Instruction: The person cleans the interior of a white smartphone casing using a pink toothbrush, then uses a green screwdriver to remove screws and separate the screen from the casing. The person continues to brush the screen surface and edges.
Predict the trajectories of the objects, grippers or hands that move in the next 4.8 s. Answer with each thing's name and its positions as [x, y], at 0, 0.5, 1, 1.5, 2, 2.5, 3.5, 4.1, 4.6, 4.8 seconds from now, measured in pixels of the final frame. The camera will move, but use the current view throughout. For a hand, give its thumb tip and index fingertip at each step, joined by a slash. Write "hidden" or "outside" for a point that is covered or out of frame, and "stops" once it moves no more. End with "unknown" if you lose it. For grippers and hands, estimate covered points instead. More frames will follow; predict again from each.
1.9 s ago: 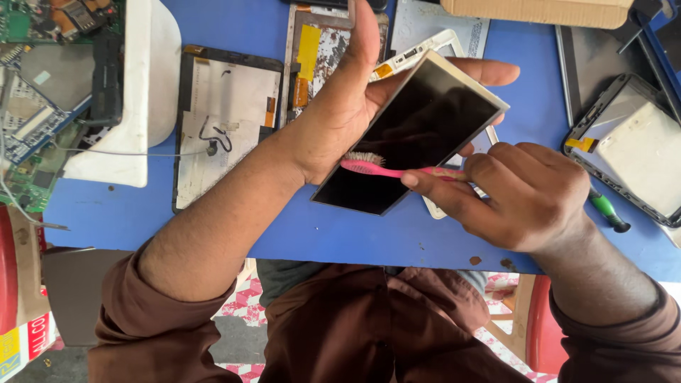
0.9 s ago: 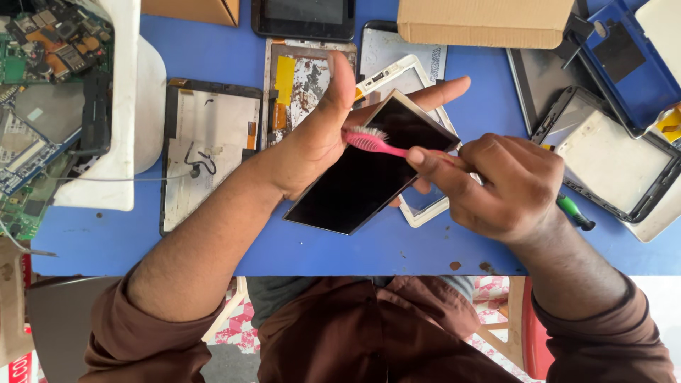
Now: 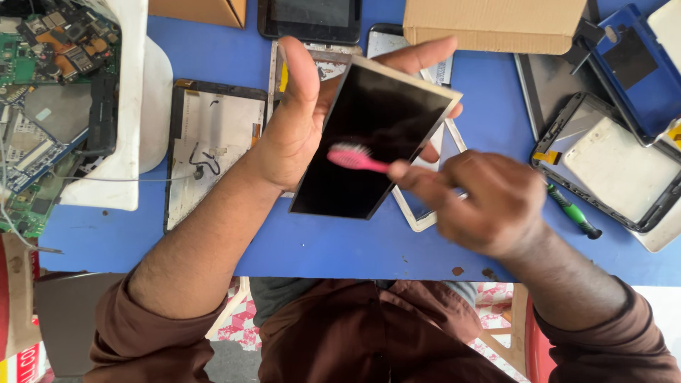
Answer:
black LCD screen panel: [371, 138] [367, 134] [363, 145] [361, 110] [373, 142] [358, 125] [304, 80] [328, 82] [357, 88] [369, 86]
pink toothbrush: [389, 169] [422, 129] [364, 192] [391, 172] [354, 217] [350, 212] [382, 171] [425, 126] [383, 181] [462, 125]
left hand: [280, 55]/[438, 57] [279, 53]/[432, 58] [296, 67]/[436, 89] [305, 67]/[393, 69] [343, 88]/[426, 99] [321, 75]/[397, 92] [193, 31]/[309, 20] [192, 22]/[348, 10] [227, 39]/[373, 8] [249, 52]/[392, 27]
right hand: [412, 173]/[438, 174] [406, 150]/[425, 150] [389, 185]/[417, 186] [383, 196]/[408, 194] [375, 217]/[388, 206] [376, 219]/[360, 214] [407, 167]/[412, 170] [419, 129]/[432, 125] [415, 166]/[430, 168] [467, 136]/[464, 140]

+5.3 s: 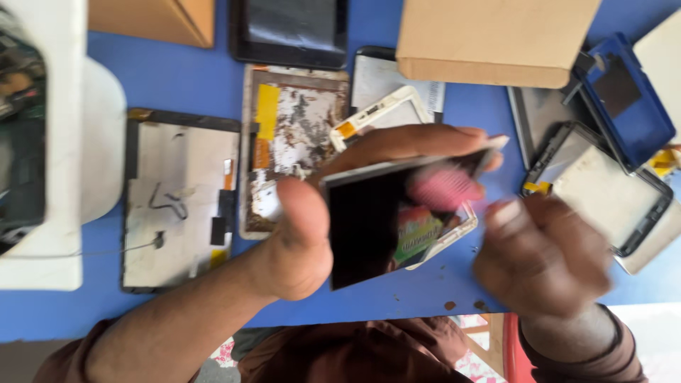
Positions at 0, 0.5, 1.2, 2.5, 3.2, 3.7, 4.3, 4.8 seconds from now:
black LCD screen panel: [402, 211] [431, 235] [374, 225] [305, 154] [366, 202] [376, 197] [375, 247] [355, 248]
pink toothbrush: [481, 200] [449, 224] [408, 231] [357, 251] [378, 235] [468, 166] [423, 208] [360, 268]
left hand: [285, 190]/[469, 142] [352, 198]/[494, 138] [257, 168]/[419, 82] [148, 98]/[317, 68] [236, 155]/[407, 76] [251, 141]/[413, 65] [298, 169]/[461, 164] [329, 187]/[444, 199]
right hand: [483, 215]/[478, 211] [480, 219]/[465, 218] [435, 235]/[453, 239] [388, 248]/[395, 245] [407, 226]/[429, 224] [443, 189]/[461, 193] [426, 221]/[440, 223] [390, 245]/[405, 254]

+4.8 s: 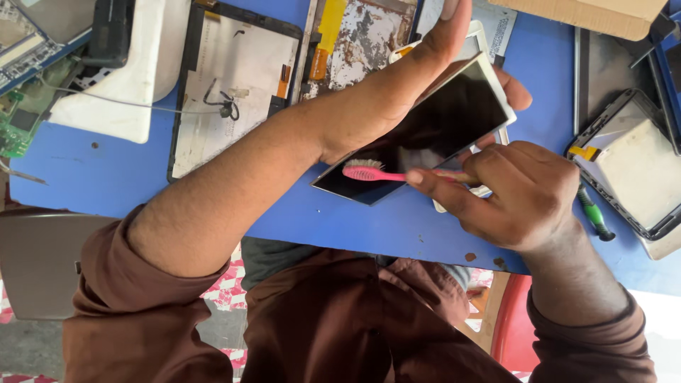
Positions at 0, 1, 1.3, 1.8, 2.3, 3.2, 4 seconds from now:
black LCD screen panel: [420, 132] [460, 93] [469, 96] [457, 130] [458, 128] [492, 102] [487, 56]
pink toothbrush: [404, 178] [508, 108] [435, 151] [462, 142] [485, 129] [558, 85] [565, 86]
left hand: [435, 16]/[518, 101] outside/[523, 8] outside/[543, 24] outside/[566, 70] outside/[565, 91] outside outside
right hand: [442, 156]/[455, 167] [501, 128]/[514, 120] [457, 152]/[460, 148] [480, 149]/[488, 143] [496, 139]/[508, 131] [555, 109]/[570, 89] [559, 108]/[556, 103]

